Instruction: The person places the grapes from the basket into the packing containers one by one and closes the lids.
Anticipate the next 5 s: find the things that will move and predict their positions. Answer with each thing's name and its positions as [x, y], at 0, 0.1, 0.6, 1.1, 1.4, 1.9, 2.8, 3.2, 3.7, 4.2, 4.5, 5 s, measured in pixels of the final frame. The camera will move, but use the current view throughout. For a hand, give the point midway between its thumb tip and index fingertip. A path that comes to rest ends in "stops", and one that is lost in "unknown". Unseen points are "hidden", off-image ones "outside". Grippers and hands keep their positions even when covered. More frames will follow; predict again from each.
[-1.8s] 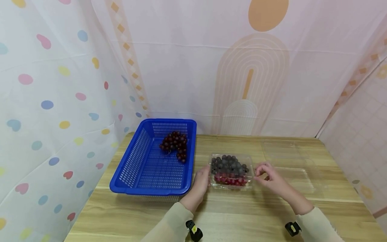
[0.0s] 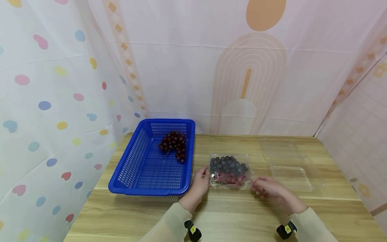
left hand: [199, 168] [199, 168] [199, 168] [200, 171] [202, 179] [204, 183] [205, 184] [210, 200] [178, 161] [135, 147] [122, 147] [122, 137]
right hand: [242, 184] [243, 181] [241, 168] [241, 168] [241, 168] [241, 168] [242, 167] [242, 167] [242, 167] [243, 164] [243, 155] [212, 140]

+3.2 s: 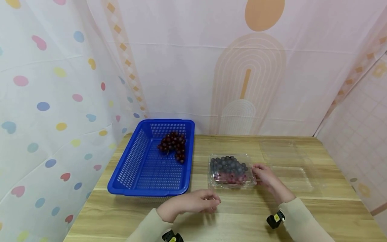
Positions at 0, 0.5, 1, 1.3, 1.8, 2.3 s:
left hand: [210, 200] [177, 161] [134, 148] [121, 147] [121, 137] [141, 128]
right hand: [241, 167] [241, 167] [243, 164] [243, 155] [212, 140] [185, 155]

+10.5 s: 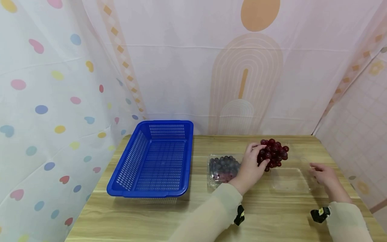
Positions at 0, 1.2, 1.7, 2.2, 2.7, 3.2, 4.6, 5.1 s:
bunch of dark red grapes: [273, 153] [285, 171] [286, 170] [292, 173] [292, 176] stops
left hand: [258, 151] [271, 168] [273, 175] [276, 181] [264, 175] [262, 179] stops
right hand: [300, 165] [301, 166] [302, 166] [302, 166] [300, 165] [295, 161] [298, 151] [292, 149]

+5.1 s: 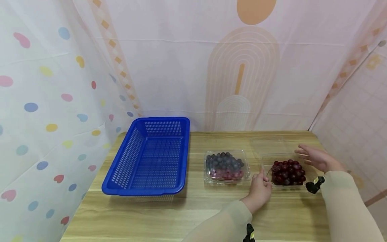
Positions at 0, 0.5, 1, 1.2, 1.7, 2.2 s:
right hand: [288, 145] [290, 136] [303, 136] [306, 145] [307, 161] [305, 170]

